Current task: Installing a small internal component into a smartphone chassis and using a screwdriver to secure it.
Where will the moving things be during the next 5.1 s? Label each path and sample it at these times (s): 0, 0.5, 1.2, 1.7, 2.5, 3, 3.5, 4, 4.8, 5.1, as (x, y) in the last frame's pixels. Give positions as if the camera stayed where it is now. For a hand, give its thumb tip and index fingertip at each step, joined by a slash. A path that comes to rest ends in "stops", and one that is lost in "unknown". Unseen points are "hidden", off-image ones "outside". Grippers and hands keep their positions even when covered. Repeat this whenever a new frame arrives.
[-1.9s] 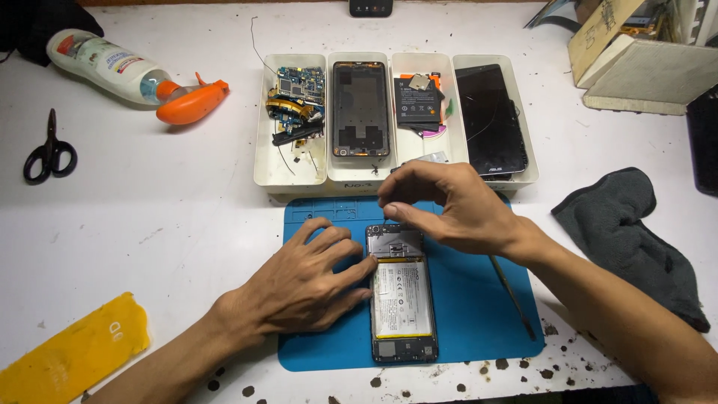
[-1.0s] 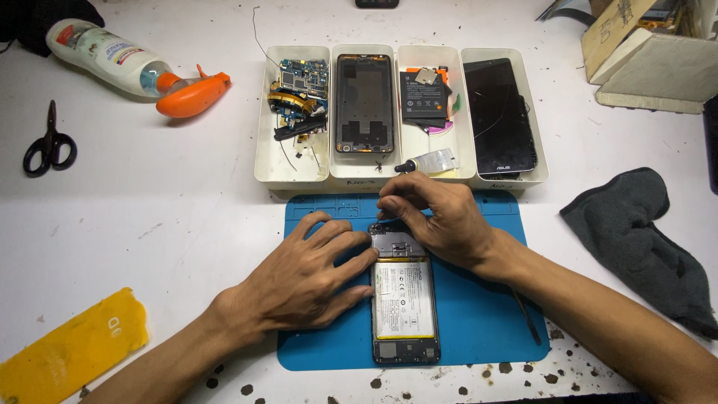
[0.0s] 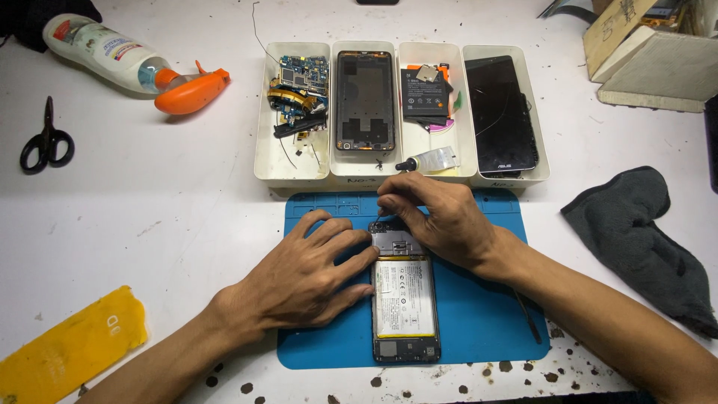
left hand: (373, 290)/(373, 254) (373, 288)/(373, 254) (372, 290)/(374, 254) (347, 243)/(341, 227) (349, 243)/(343, 232) (349, 245)/(343, 234) (352, 244)/(344, 235) stops
right hand: (385, 204)/(383, 196) (371, 214)/(369, 194) (371, 219)/(364, 204) (376, 214)/(361, 189) (376, 214)/(376, 204) stops

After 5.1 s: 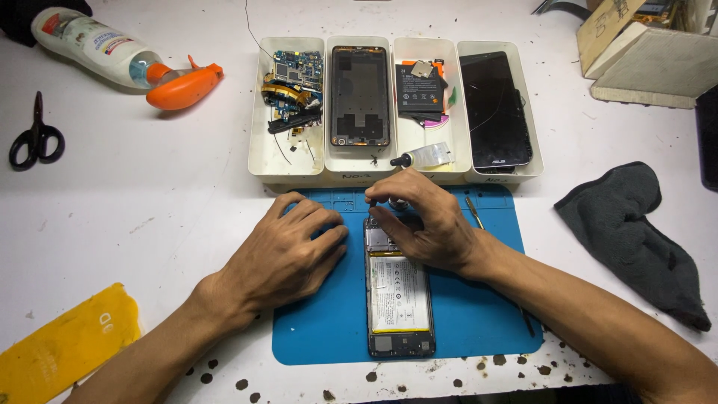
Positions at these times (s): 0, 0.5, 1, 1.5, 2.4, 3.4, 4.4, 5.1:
small black precision screwdriver: (374, 204) (371, 209) (372, 209) (370, 212) (371, 210) (376, 204) (359, 208) (362, 206)
left hand: (345, 244)/(343, 234) (345, 246)/(343, 234) (346, 245)/(347, 232) (344, 247)/(347, 233) (345, 247)/(348, 233) (344, 246)/(347, 233) (337, 232)/(332, 212) (340, 237)/(336, 211)

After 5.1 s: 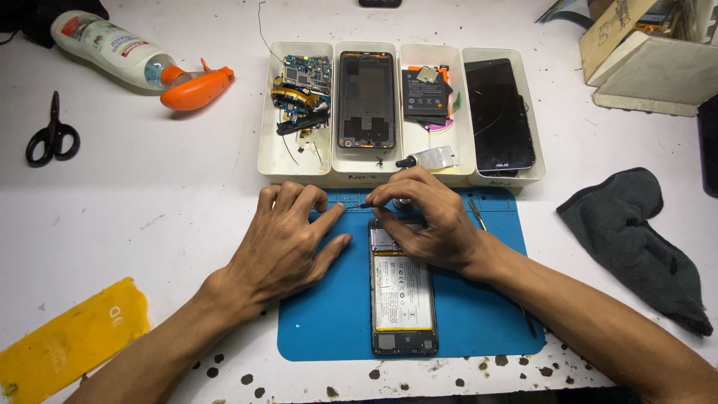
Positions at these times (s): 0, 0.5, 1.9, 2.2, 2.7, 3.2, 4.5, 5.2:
small black precision screwdriver: (368, 205) (372, 198) hidden hidden (458, 218) (401, 209) (376, 217) (374, 218)
left hand: (345, 236)/(342, 210) (349, 238)/(343, 214) (369, 277)/(376, 250) (367, 277)/(376, 251) (374, 299)/(384, 263) (369, 289)/(375, 252) (367, 289)/(371, 250) (367, 288)/(369, 251)
right hand: (375, 205)/(374, 203) (380, 197)/(381, 188) (445, 227)/(403, 190) (449, 230)/(404, 190) (460, 226)/(453, 219) (405, 204)/(399, 200) (377, 213)/(378, 205) (372, 213)/(376, 209)

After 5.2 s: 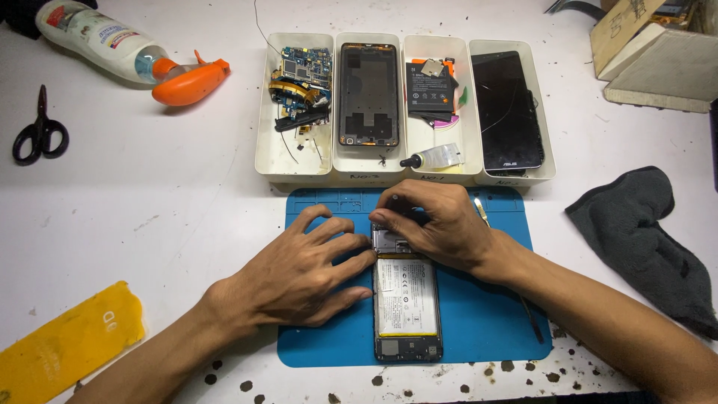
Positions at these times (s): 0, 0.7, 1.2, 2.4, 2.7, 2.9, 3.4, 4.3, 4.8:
left hand: (370, 294)/(372, 255) (370, 293)/(372, 257) (365, 280)/(357, 257) (366, 279)/(356, 259) (366, 278)/(356, 258) (366, 278)/(356, 258) (366, 277)/(362, 253) stops
right hand: (375, 217)/(380, 212) (374, 217)/(377, 206) (370, 215)/(358, 185) (385, 213)/(382, 193) (377, 217)/(380, 201) (379, 214)/(380, 200) (385, 217)/(381, 203) (387, 216)/(386, 200) (376, 222)/(382, 205)

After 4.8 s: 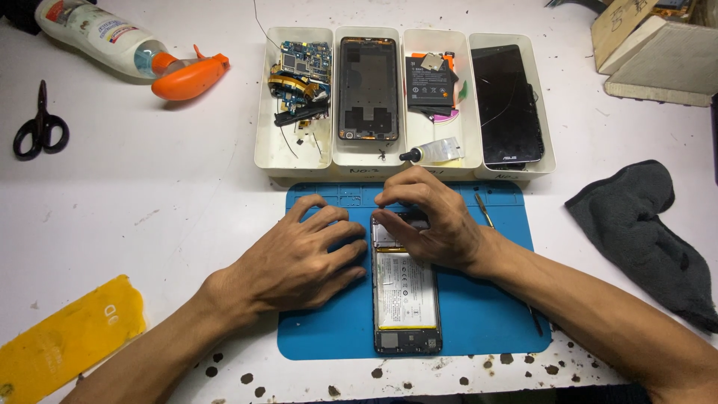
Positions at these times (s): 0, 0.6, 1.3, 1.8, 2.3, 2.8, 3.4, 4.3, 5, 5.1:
small black precision screwdriver: (381, 208) (381, 206) (382, 207) (385, 206) (387, 203) (429, 198) hidden hidden hidden hidden
right hand: (376, 215)/(382, 198) (385, 212)/(381, 197) (378, 215)/(378, 200) (394, 204)/(383, 196) (397, 199)/(389, 191) (433, 206)/(442, 201) (436, 222)/(405, 190) (435, 220)/(405, 191) (438, 221)/(402, 188) (441, 222)/(403, 186)

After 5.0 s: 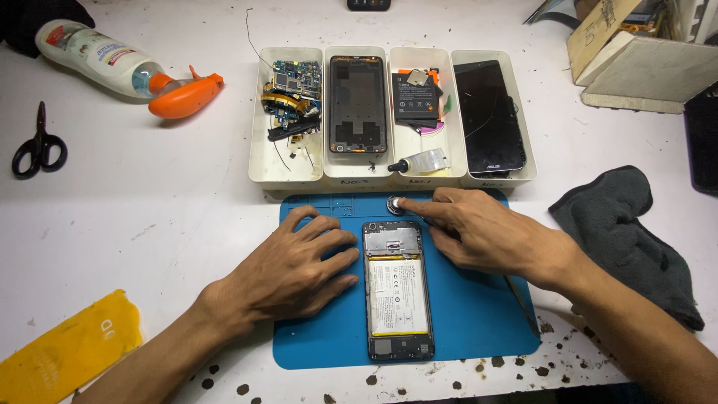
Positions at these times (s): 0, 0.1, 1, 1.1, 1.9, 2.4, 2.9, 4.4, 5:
small black precision screwdriver: hidden hidden (403, 213) (395, 216) (389, 217) (389, 217) (361, 215) (421, 194) (407, 209)
left hand: (356, 283)/(358, 255) (357, 281)/(357, 255) (355, 280)/(357, 255) (356, 280)/(356, 255) (356, 281)/(353, 254) (357, 279)/(351, 258) (323, 238)/(325, 212) (334, 244)/(334, 211) (337, 243)/(335, 218)
right hand: (427, 229)/(392, 198) (430, 230)/(393, 196) (407, 219)/(400, 213) (399, 217)/(387, 213) (392, 219)/(387, 214) (396, 216)/(388, 211) (372, 215)/(359, 208) (427, 193)/(420, 186) (414, 208)/(408, 206)

